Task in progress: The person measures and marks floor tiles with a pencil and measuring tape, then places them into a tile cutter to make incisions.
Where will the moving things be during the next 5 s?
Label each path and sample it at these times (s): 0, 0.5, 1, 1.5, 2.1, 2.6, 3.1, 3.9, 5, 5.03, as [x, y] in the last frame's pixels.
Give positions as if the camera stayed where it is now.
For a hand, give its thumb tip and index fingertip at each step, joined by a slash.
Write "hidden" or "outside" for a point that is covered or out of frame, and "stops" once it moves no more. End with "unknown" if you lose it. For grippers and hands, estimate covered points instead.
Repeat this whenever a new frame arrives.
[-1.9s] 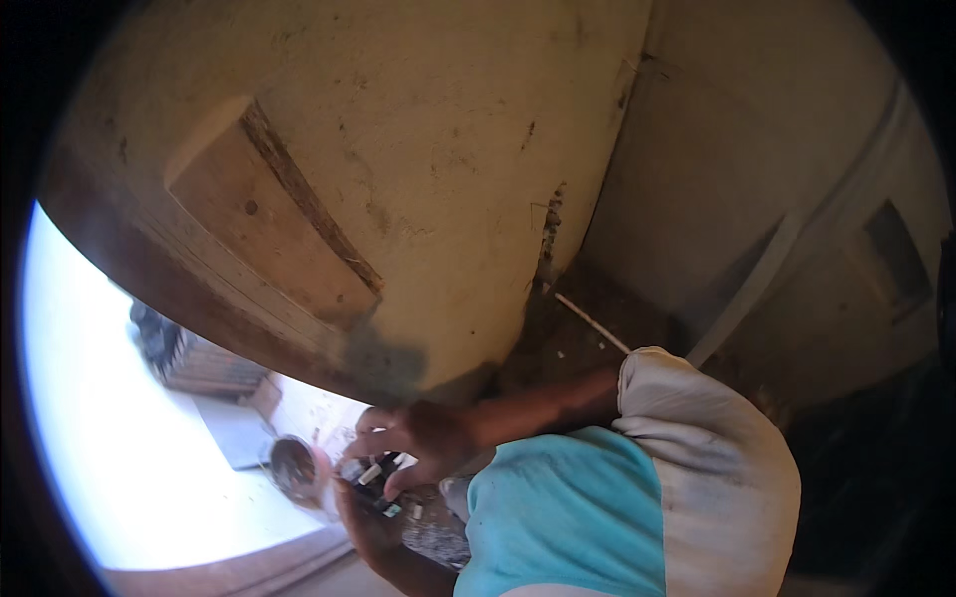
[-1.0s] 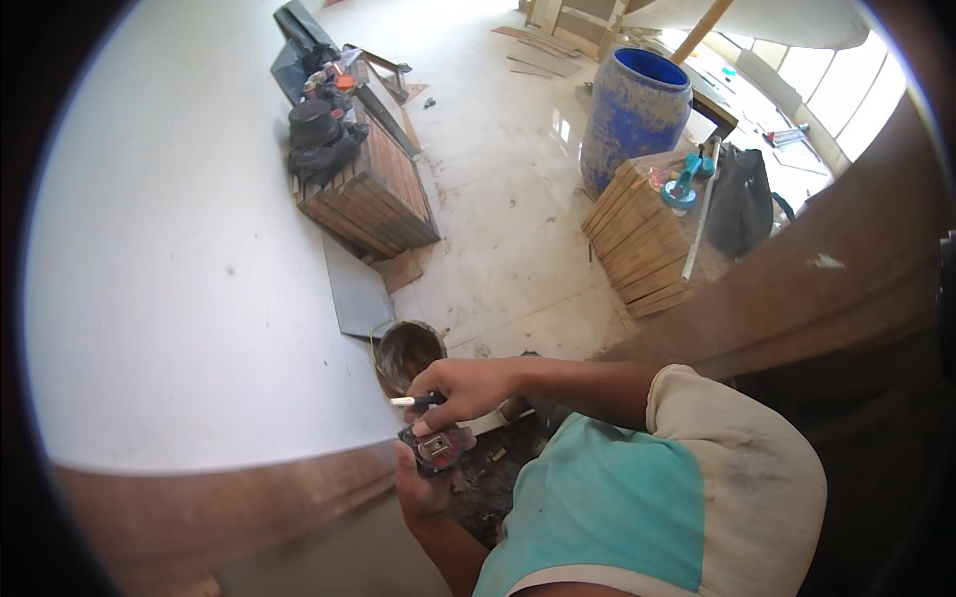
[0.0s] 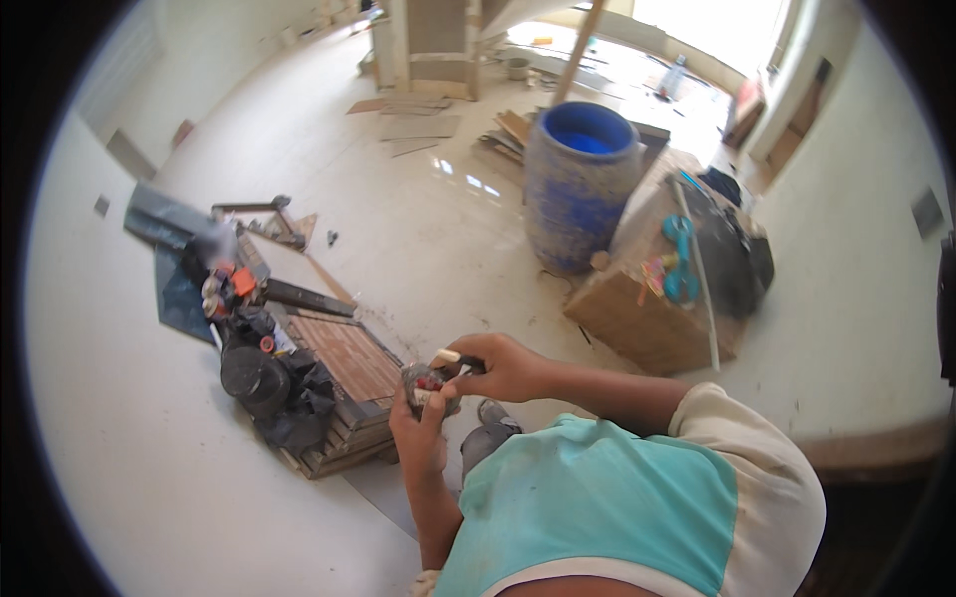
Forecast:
tape measure: [427, 390] [368, 215] [344, 133] [341, 95] [357, 76] [355, 105] [361, 132] [362, 141] [376, 148] [376, 148]
black marking pencil with white end: [460, 360] [398, 188] [358, 119] [378, 59] [412, 35] [411, 61] [414, 116] [419, 119] stops
left hand: [434, 390]/[423, 367] [386, 221]/[374, 201] [356, 134]/[348, 129] [348, 99]/[353, 97] [362, 76]/[363, 81] [359, 102]/[359, 106] [364, 130]/[364, 133] [364, 138]/[365, 141] [379, 144]/[379, 148] [378, 145]/[379, 148]
right hand: [454, 390]/[445, 367] [381, 204]/[378, 196] [348, 128]/[353, 128] [369, 65]/[374, 67] [404, 40]/[408, 43] [405, 64]/[410, 68] [413, 117]/[416, 118] [415, 123]/[421, 119] stops

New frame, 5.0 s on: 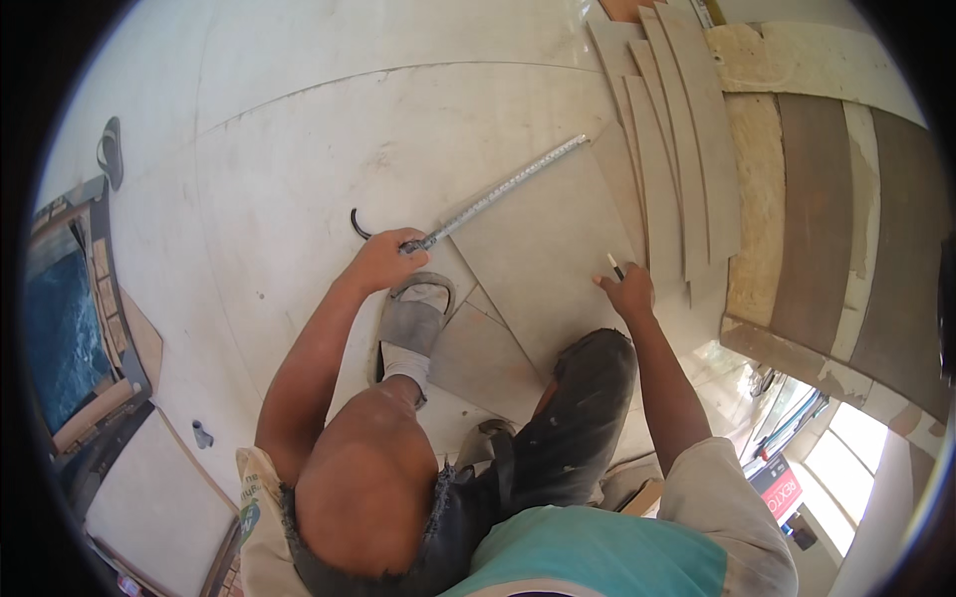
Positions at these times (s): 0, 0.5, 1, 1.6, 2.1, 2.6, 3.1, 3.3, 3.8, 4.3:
tape measure: [409, 248] [411, 252] [414, 254] [428, 254] stops
black marking pencil with white end: [615, 267] [624, 229] [595, 137] [601, 133] [598, 128] [565, 135] [563, 149] stops
left hand: [423, 258]/[421, 243] [418, 260]/[426, 223] [418, 262]/[427, 227] [430, 260]/[442, 224] stops
right hand: [596, 280]/[622, 279] [610, 234]/[627, 238] [576, 141]/[584, 142] [579, 144]/[589, 147] [580, 135]/[593, 140] [550, 114]/[550, 137] [532, 159]/[540, 162] stops

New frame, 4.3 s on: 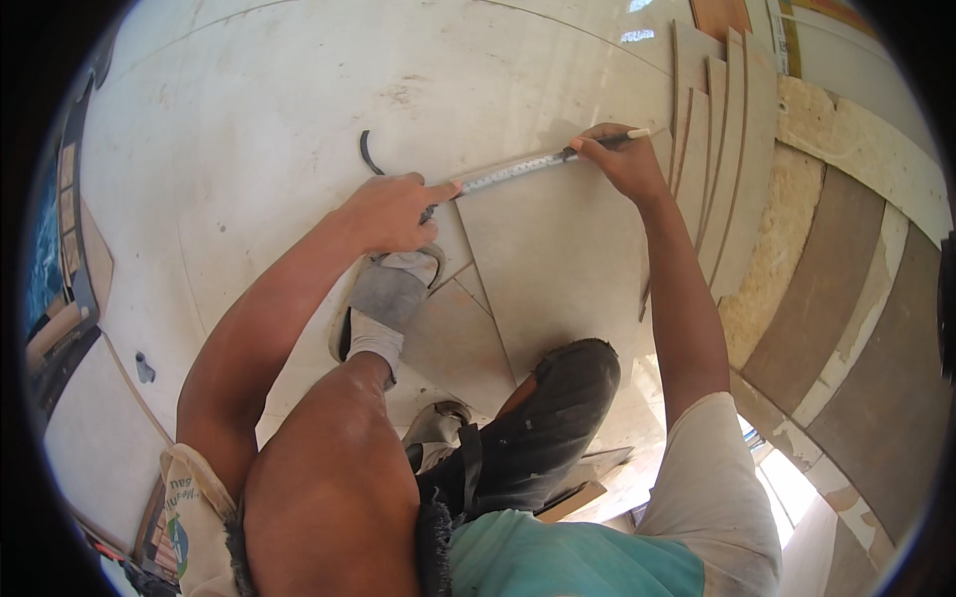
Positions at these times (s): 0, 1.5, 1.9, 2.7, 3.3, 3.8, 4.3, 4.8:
tape measure: [427, 213] [428, 217] [429, 216] [435, 231] [536, 335] [607, 463] [566, 485] [501, 437]
black marking pencil with white end: [611, 140] [614, 146] [615, 147] [688, 209] [557, 337] [606, 462] [573, 498] [515, 447]
left hand: [425, 224]/[456, 188] [426, 227]/[457, 191] [426, 227]/[457, 190] [438, 241]/[469, 205] [570, 325]/[560, 296] [651, 486]/[624, 423] [583, 492]/[584, 470] [517, 438]/[513, 416]
right hand: [577, 143]/[581, 148] [576, 150]/[581, 150] [576, 150]/[581, 150] [667, 185]/[649, 186] [526, 346]/[542, 306] [590, 465]/[607, 429] [571, 494]/[571, 477] [507, 447]/[504, 434]

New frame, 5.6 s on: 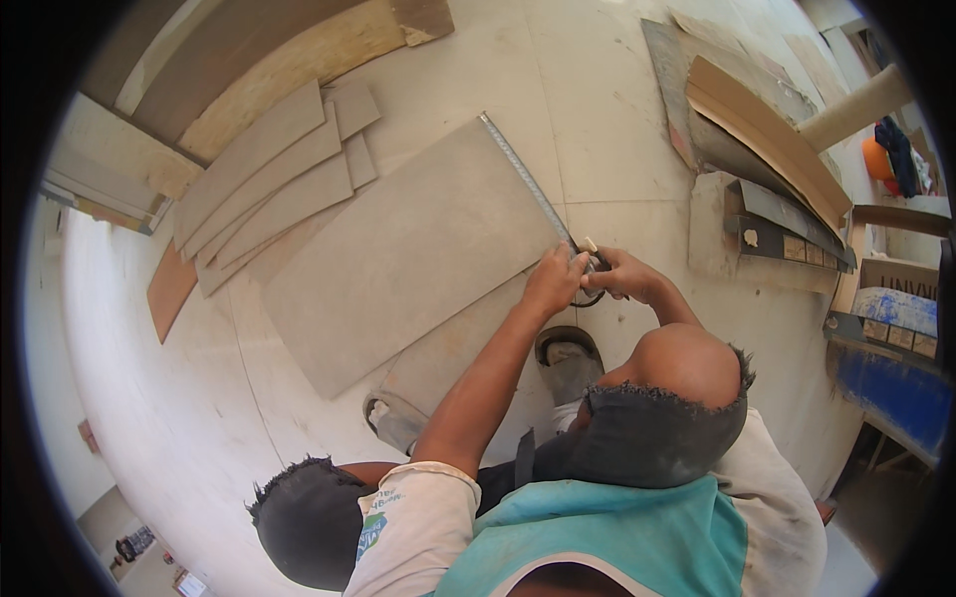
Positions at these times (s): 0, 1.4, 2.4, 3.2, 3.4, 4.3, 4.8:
tape measure: [589, 279] [597, 293] [603, 293] [600, 298] [600, 298] [608, 301] [620, 302]
black marking pencil with white end: [597, 255] [609, 290] [612, 287] [607, 293] [607, 291] [601, 180] [626, 190]
left hand: [586, 258]/[565, 245] [610, 301]/[596, 276] [614, 302]/[605, 272] [607, 305]/[600, 276] [607, 302]/[599, 274] [617, 304]/[606, 273] [625, 304]/[614, 271]
right hand: [587, 282]/[582, 266] [599, 320]/[598, 282] [600, 320]/[601, 277] [595, 327]/[601, 278] [598, 326]/[610, 276] [581, 166]/[576, 175] [608, 175]/[602, 177]

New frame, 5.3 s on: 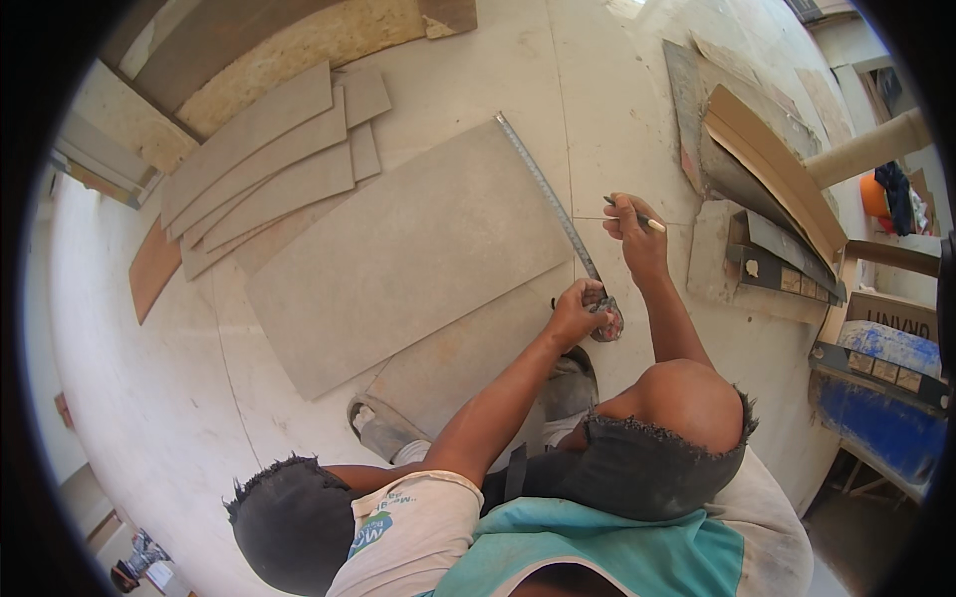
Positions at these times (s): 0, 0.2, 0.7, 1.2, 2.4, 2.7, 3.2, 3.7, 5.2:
tape measure: [605, 318] [604, 320] [604, 320] [594, 316] [583, 334] [583, 334] [585, 335] [584, 336] [617, 316]
black marking pencil with white end: [636, 213] [637, 214] [628, 216] [568, 203] [545, 203] [545, 203] [547, 201] [547, 201] [644, 320]
right hand: [621, 197]/[612, 198] [622, 198]/[613, 198] [610, 196]/[602, 197] [547, 190]/[551, 192] [529, 191]/[539, 187] [528, 191]/[538, 186] [529, 192]/[538, 185] [529, 191]/[539, 185] [626, 308]/[619, 297]

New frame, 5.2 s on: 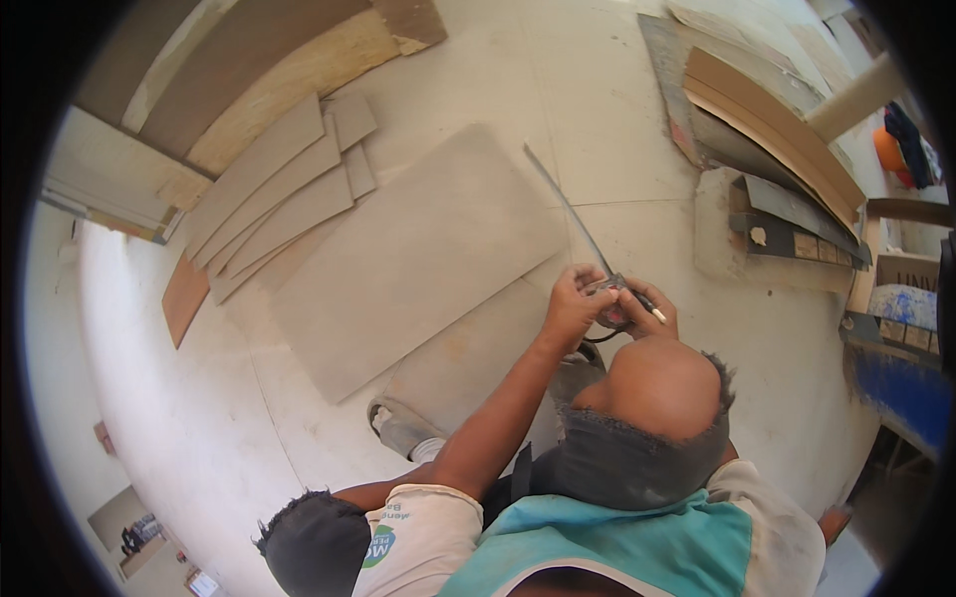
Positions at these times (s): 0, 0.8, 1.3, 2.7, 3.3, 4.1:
tape measure: [611, 301] [638, 265] [644, 267] [644, 267] hidden hidden
black marking pencil with white end: [645, 303] [663, 255] [686, 188] [456, 194] [413, 236] [439, 237]
left hand: [613, 292]/[590, 267] [362, 259]/[343, 228] [302, 316]/[284, 304] [260, 273]/[260, 274] [172, 356]/[168, 360] [212, 303]/[217, 304]
right hand: [624, 292]/[619, 282] [645, 255]/[652, 243] [664, 181]/[677, 187] [459, 196]/[454, 180] [409, 254]/[411, 253] [446, 251]/[428, 227]

